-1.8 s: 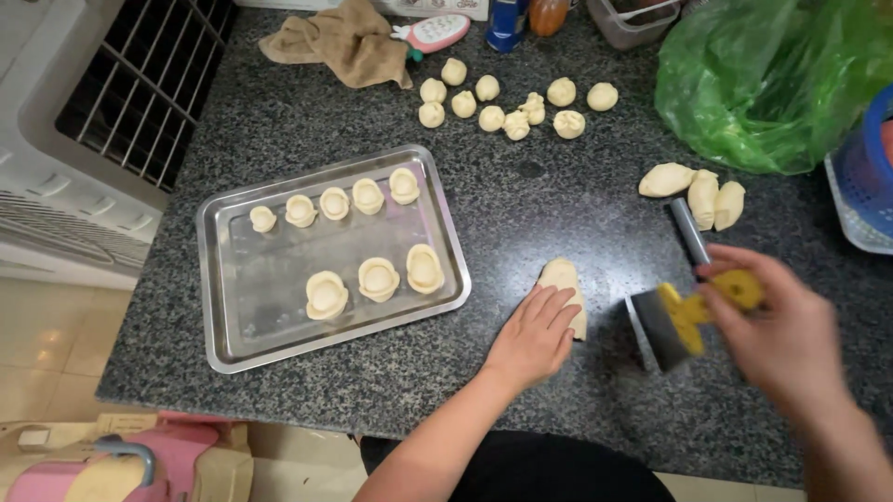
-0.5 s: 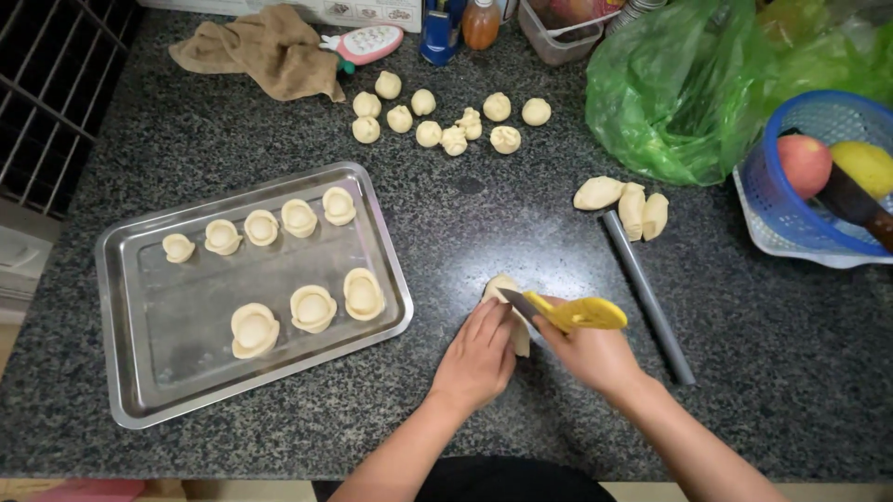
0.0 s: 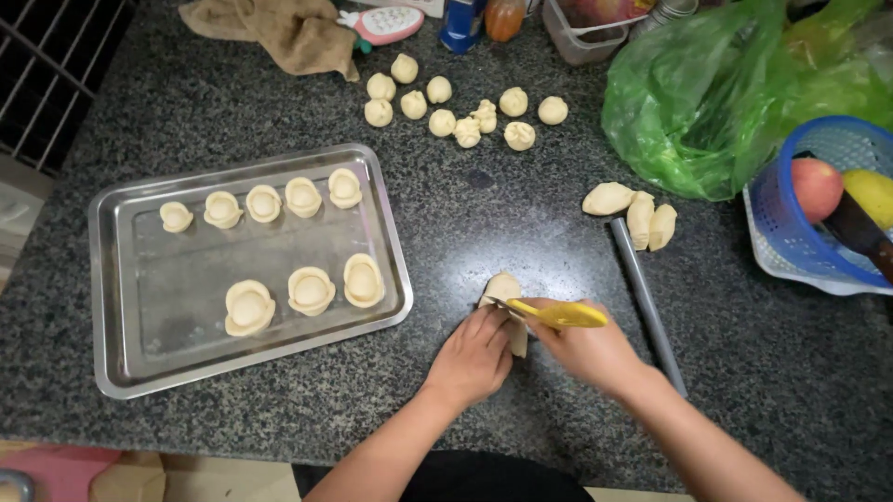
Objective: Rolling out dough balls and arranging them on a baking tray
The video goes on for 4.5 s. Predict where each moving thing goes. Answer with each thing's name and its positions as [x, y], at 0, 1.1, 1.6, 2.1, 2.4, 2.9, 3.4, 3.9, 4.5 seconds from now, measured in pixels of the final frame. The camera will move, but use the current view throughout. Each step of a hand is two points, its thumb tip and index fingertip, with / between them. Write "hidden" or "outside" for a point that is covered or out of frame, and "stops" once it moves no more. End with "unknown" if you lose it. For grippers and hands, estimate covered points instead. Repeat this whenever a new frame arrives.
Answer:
yellow-handled dough scraper: [541, 312] [525, 307] [512, 310] [637, 370] [609, 366] [604, 344] [612, 363] [642, 359] [642, 359]
flat dough piece: [507, 310] [499, 306] [502, 308] [506, 336] [502, 328] [509, 336] [511, 345] [511, 345] [471, 350]
smooth oval dough ball: hidden hidden hidden [497, 296] [497, 296] [497, 296] [518, 293] [560, 340] [530, 316]
left hand: [511, 347]/[508, 329] [511, 350]/[515, 319] [511, 361]/[512, 334] [485, 336]/[496, 321] [504, 384]/[525, 354] [496, 362]/[508, 340] [526, 306]/[518, 291] [557, 313]/[544, 292] [475, 358]/[463, 330]
right hand: [529, 317]/[512, 302] [517, 309]/[489, 303] [511, 313]/[484, 310] [598, 366]/[598, 347] [559, 358]/[546, 342] [596, 342]/[581, 308] [654, 379]/[603, 326] [551, 356]/[563, 315] [524, 315]/[527, 286]

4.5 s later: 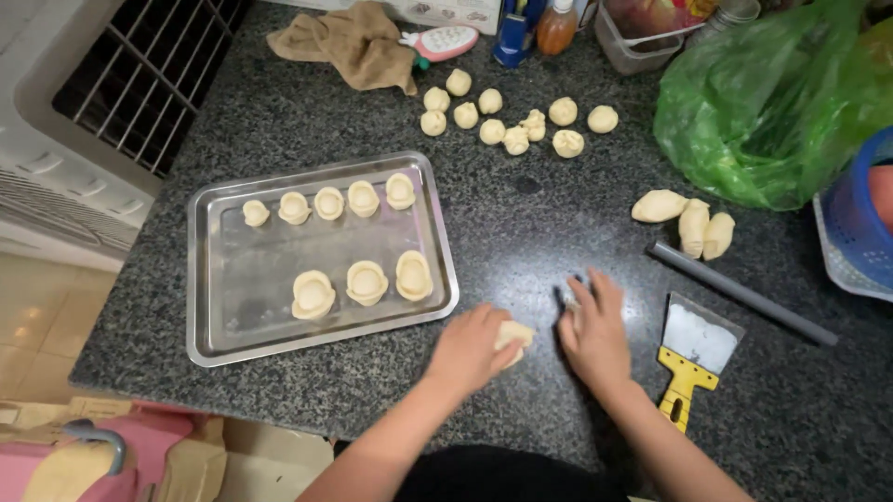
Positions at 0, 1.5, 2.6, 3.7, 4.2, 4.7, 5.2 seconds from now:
smooth oval dough ball: [573, 310] hidden [577, 332] [606, 320] [595, 289] [567, 291] [561, 321]
right hand: [568, 309]/[571, 280] [546, 276]/[541, 256] [555, 351]/[551, 335] [589, 324]/[600, 299] [583, 285]/[592, 254] [555, 290]/[555, 273] [548, 314]/[542, 293]

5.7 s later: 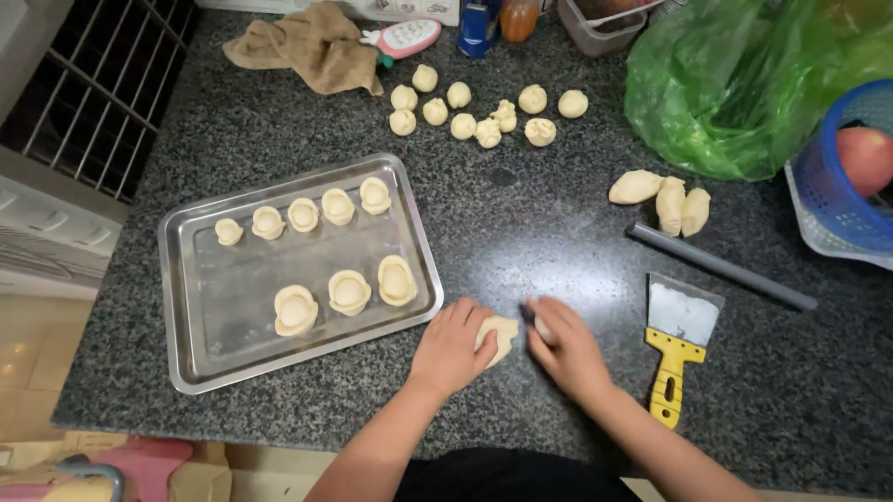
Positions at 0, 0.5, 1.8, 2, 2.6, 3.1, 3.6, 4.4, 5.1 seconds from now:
smooth oval dough ball: [541, 329] [547, 340] [555, 307] [559, 331] [570, 320] [570, 323] [562, 330] [548, 340] [544, 352]
right hand: [530, 333]/[526, 302] [534, 352]/[540, 312] [532, 303]/[549, 270] [547, 351]/[569, 304] [566, 342]/[599, 295] [559, 325]/[576, 291] [534, 346]/[551, 309] [533, 352]/[547, 312] [524, 382]/[543, 332]

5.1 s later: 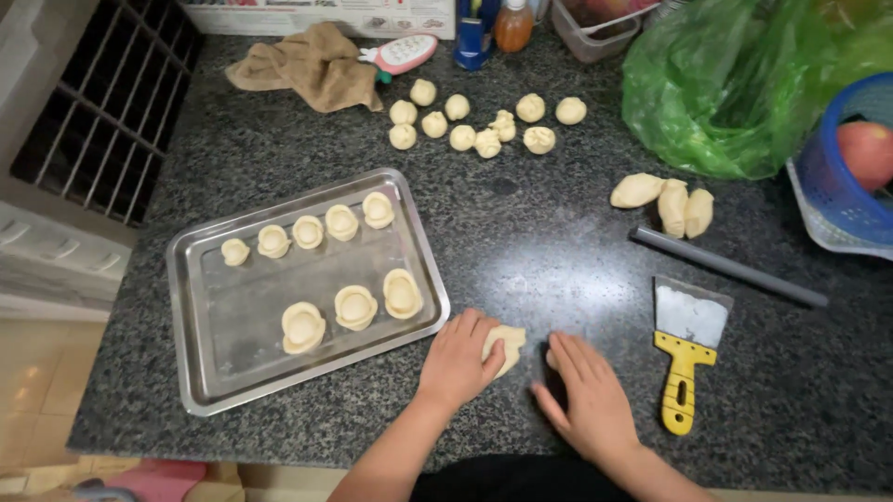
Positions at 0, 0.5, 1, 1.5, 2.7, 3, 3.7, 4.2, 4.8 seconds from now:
smooth oval dough ball: [553, 358] [572, 353] [571, 360] [582, 373] [586, 373] [580, 362] [586, 358] [591, 352] [582, 385]
left hand: [503, 344]/[496, 328] [502, 342]/[495, 305] [568, 355]/[576, 356] [592, 382]/[593, 377] [588, 369]/[594, 371] [585, 356]/[589, 357] [528, 326]/[577, 336] [524, 330]/[572, 337] [540, 294]/[580, 380]
right hand: [533, 389]/[551, 338] [570, 372]/[579, 346] [567, 415]/[576, 325] [560, 394]/[560, 339] [556, 389]/[562, 322] [546, 397]/[582, 301] [548, 379]/[565, 317] [553, 364]/[565, 318] [559, 439]/[562, 334]

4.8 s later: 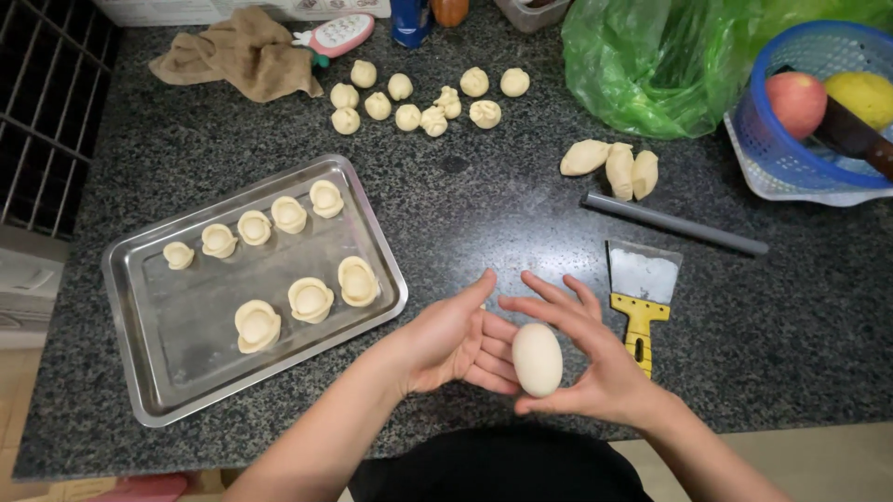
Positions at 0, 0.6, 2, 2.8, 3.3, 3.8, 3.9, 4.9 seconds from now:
flat dough piece: [465, 322] [465, 322] [465, 322] [465, 322] [465, 322] [471, 318] [470, 318] [522, 320]
smooth oval dough ball: [537, 358] [535, 353] [532, 316] [521, 227] [500, 247] [496, 225] [493, 231] [490, 239]
left hand: [491, 273]/[538, 354] [484, 267]/[538, 341] [473, 307]/[521, 307] [427, 359]/[435, 353] [443, 368]/[444, 350] [461, 338]/[439, 308] [465, 338]/[438, 307] [510, 327]/[504, 297]
right hand: [516, 415]/[511, 310] [523, 422]/[532, 272] [520, 369]/[546, 248] [491, 248]/[504, 198] [494, 280]/[511, 224] [482, 244]/[488, 207] [482, 253]/[485, 218] [637, 342]/[612, 326]

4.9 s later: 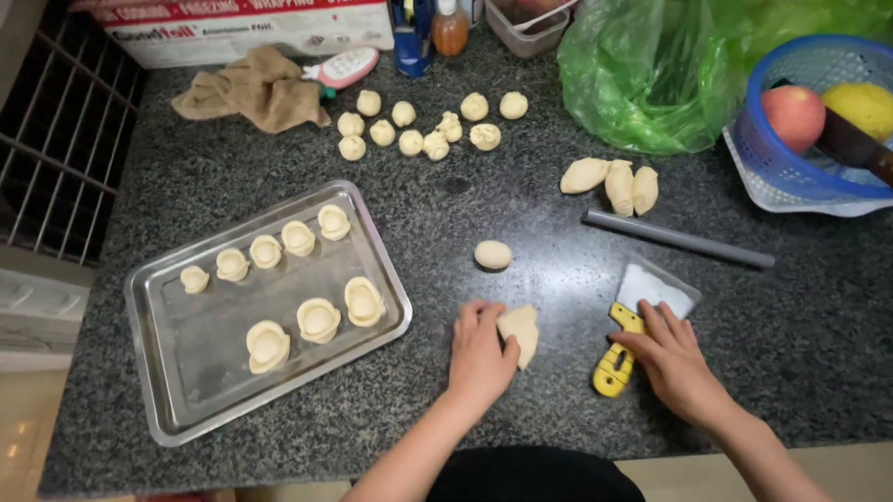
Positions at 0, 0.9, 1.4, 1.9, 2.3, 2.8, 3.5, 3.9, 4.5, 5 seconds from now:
yellow-handled dough scraper: [636, 323] [657, 333] [642, 332] [567, 337] [562, 338] [555, 333] [539, 318] [700, 332] [706, 316] [706, 316]
flat dough piece: [519, 332] [528, 340] [524, 339] [506, 329] [505, 324] [501, 321] [503, 319] [498, 338] [425, 254] [429, 254]
left hand: [510, 339]/[503, 310] [517, 346]/[496, 332] [506, 362]/[513, 345] [506, 367]/[518, 346] [506, 366]/[518, 345] [507, 367]/[517, 345] [514, 371]/[512, 347] [500, 362]/[497, 354] [423, 273]/[423, 260] [457, 315]/[458, 285]
right hand: [639, 353]/[614, 338] [657, 340]/[653, 321] [612, 339]/[619, 324] [544, 340]/[550, 343] [541, 341]/[543, 337] [535, 338]/[542, 335] [517, 326]/[535, 326] [648, 316]/[661, 307] [595, 320]/[585, 296] [578, 360]/[556, 331]

